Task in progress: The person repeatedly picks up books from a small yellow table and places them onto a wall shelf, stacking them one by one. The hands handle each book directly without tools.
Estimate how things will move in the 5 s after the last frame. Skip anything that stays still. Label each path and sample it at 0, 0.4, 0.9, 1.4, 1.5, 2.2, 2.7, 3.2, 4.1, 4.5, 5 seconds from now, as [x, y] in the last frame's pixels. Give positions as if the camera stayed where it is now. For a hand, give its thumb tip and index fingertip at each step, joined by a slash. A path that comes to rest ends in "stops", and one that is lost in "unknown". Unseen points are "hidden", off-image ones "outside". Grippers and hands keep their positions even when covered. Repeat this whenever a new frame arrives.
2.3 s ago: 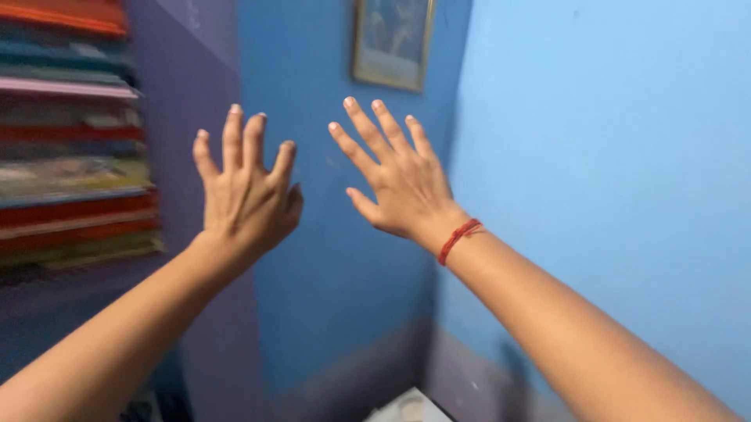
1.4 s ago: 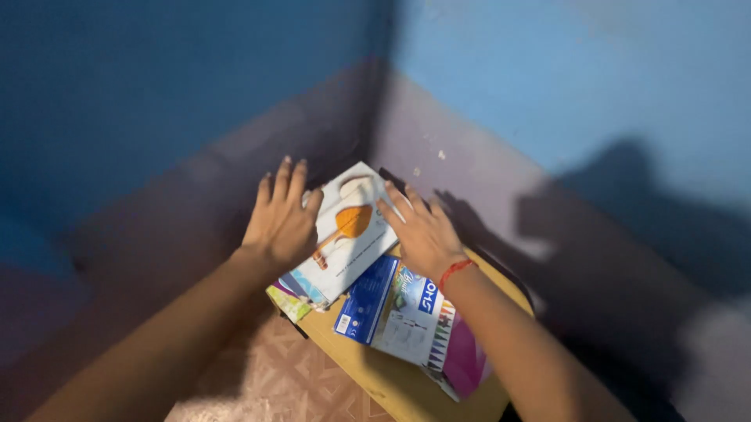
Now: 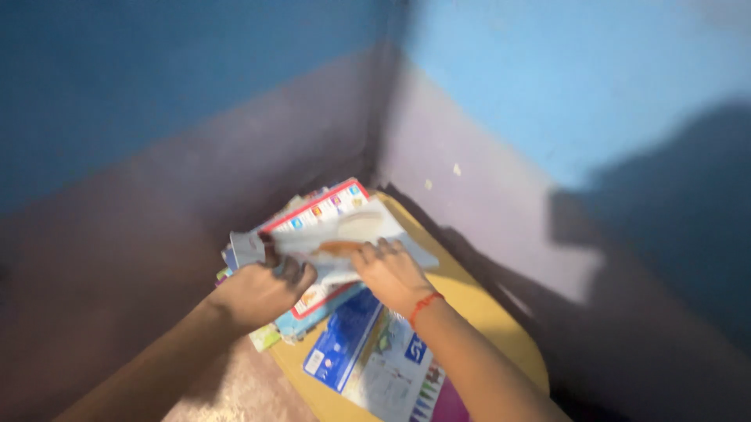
white notebook with orange instrument picture: [334, 249] [290, 266] [142, 252] hidden hidden hidden hidden hidden hidden hidden hidden
left hand: [286, 291]/[301, 269] [207, 318]/[256, 275] outside/[29, 234] unknown
right hand: [369, 274]/[359, 256] [366, 277]/[320, 252] [274, 259]/[171, 217] unknown

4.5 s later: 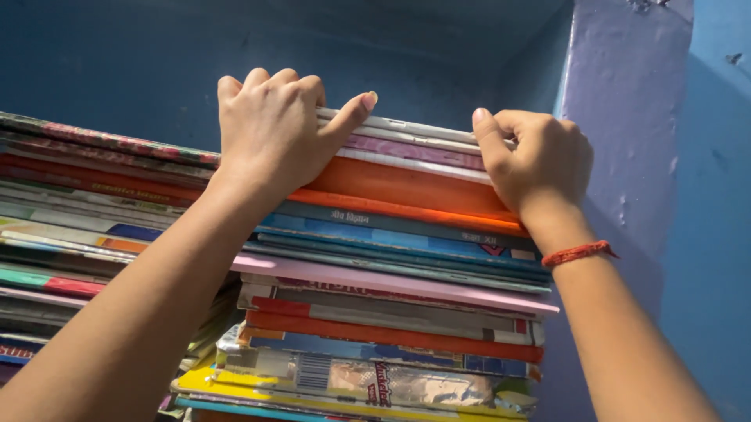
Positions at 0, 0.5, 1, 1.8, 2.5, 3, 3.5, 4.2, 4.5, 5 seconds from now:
white notebook with orange instrument picture: [399, 127] [407, 142] stops
left hand: [377, 107]/[316, 119] [403, 185]/[416, 113] [407, 296]/[426, 214] outside unknown
right hand: [481, 112]/[486, 139] [488, 151]/[491, 126] [517, 372]/[524, 274] unknown

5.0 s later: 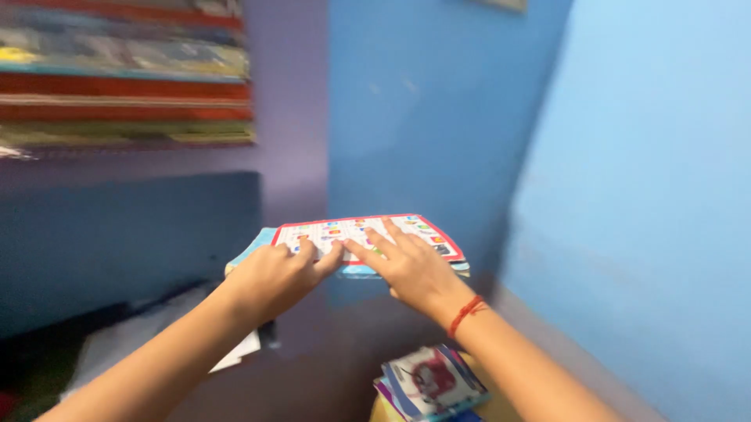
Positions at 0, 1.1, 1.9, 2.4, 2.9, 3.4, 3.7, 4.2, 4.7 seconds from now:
blue alphabet book with red border: [350, 241] outside outside outside outside outside outside outside outside
left hand: [304, 270]/[335, 241] outside outside outside outside outside outside outside outside
right hand: [391, 269]/[347, 238] outside outside outside outside outside outside outside outside

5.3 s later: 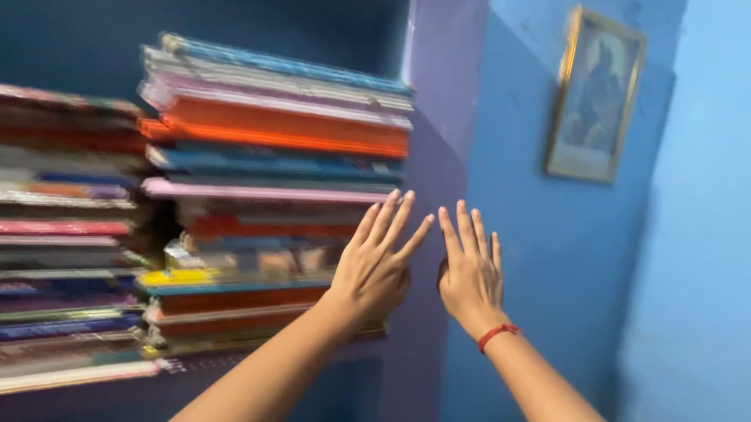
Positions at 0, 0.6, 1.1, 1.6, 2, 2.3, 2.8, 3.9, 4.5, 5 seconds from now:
left hand: [400, 266]/[428, 212] outside/[603, 407] outside outside outside outside outside outside outside outside
right hand: [451, 257]/[443, 209] outside/[605, 395] outside outside outside outside outside outside outside outside

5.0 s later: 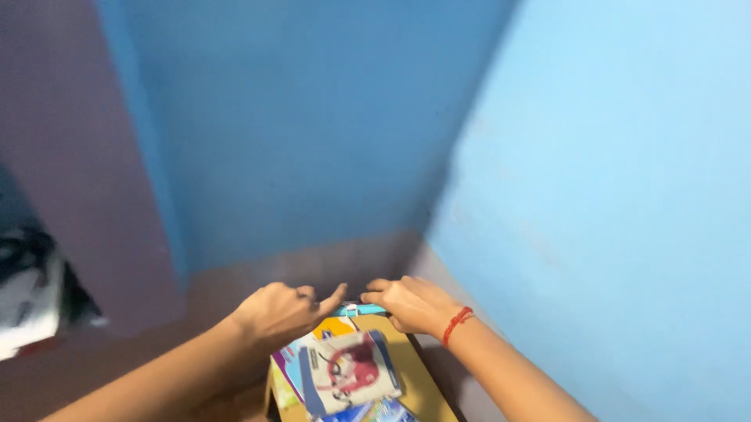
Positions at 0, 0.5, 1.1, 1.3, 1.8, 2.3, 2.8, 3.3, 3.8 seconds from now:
colorful portrait notebook with turquoise spine: [357, 309] [52, 172] hidden hidden hidden hidden hidden hidden hidden
left hand: [306, 319]/[339, 287] [53, 203]/[119, 155] unknown
right hand: [399, 312]/[361, 299] [221, 185]/[157, 155] unknown

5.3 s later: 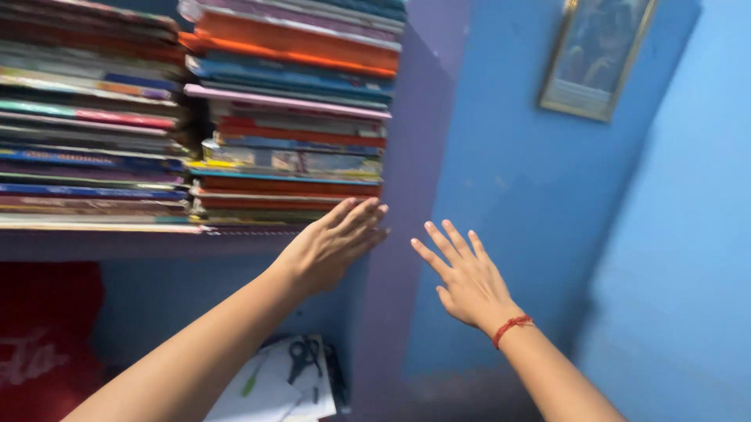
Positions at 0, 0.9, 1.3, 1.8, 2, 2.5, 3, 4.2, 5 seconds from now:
notebook with red headphones cover: hidden outside outside outside outside outside outside [439, 99] outside
left hand: [348, 255]/[388, 224] outside outside outside outside outside outside/[538, 421] [389, 119]/[456, 96] outside
right hand: [442, 288]/[412, 237] outside/[549, 414] outside outside outside outside outside [491, 148]/[475, 118] outside

